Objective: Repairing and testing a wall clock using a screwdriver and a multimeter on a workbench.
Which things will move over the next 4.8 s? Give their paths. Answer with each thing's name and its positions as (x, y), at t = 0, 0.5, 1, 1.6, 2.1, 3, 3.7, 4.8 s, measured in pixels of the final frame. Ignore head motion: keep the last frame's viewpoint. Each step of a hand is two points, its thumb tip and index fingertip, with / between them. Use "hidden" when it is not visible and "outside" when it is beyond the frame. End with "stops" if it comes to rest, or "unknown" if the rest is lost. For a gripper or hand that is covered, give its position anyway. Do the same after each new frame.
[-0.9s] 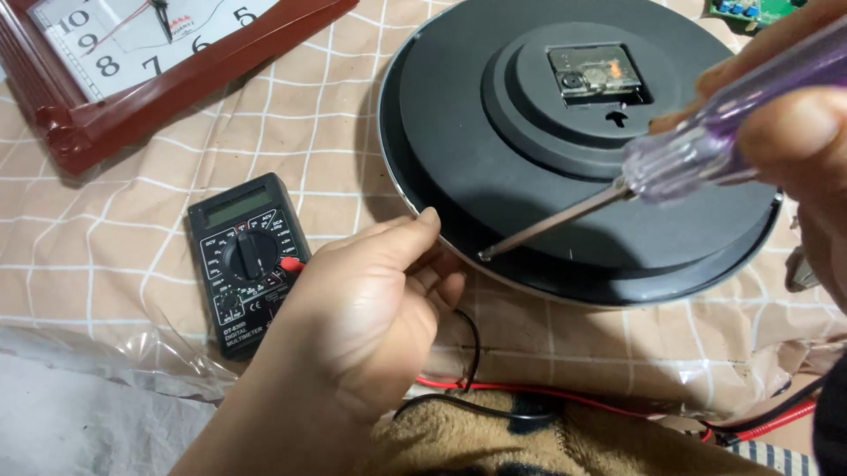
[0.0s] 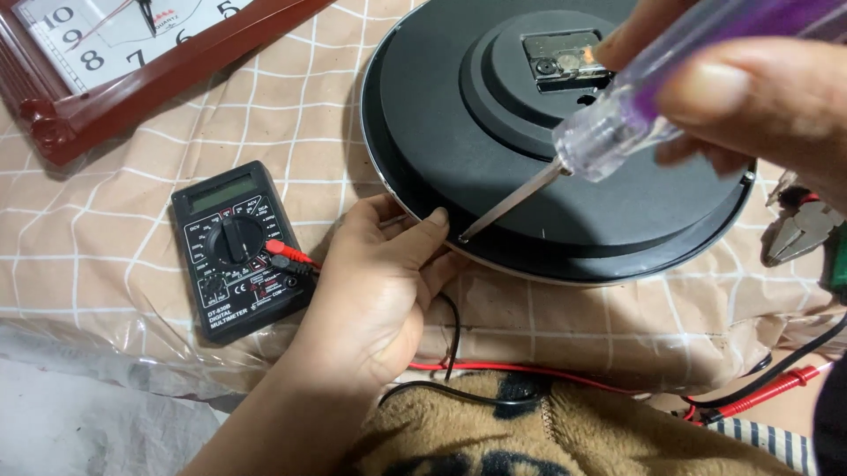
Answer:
screwdriver with clear purple handle: (611, 126) (578, 81) (590, 92) (596, 92) (597, 90) (599, 80) (598, 77) (635, 58)
left hand: (440, 209)/(426, 198) (437, 205)/(421, 194) (439, 207)/(423, 193) (439, 205)/(421, 188) (441, 204)/(422, 189) (441, 205)/(422, 190) (442, 202)/(436, 184) (646, 128)/(640, 85)
right hand: (706, 70)/(627, 64) outside/(565, 29) outside/(590, 11) (604, 20)/(593, 2) (607, 29)/(603, 21) outside/(596, 28) outside outside

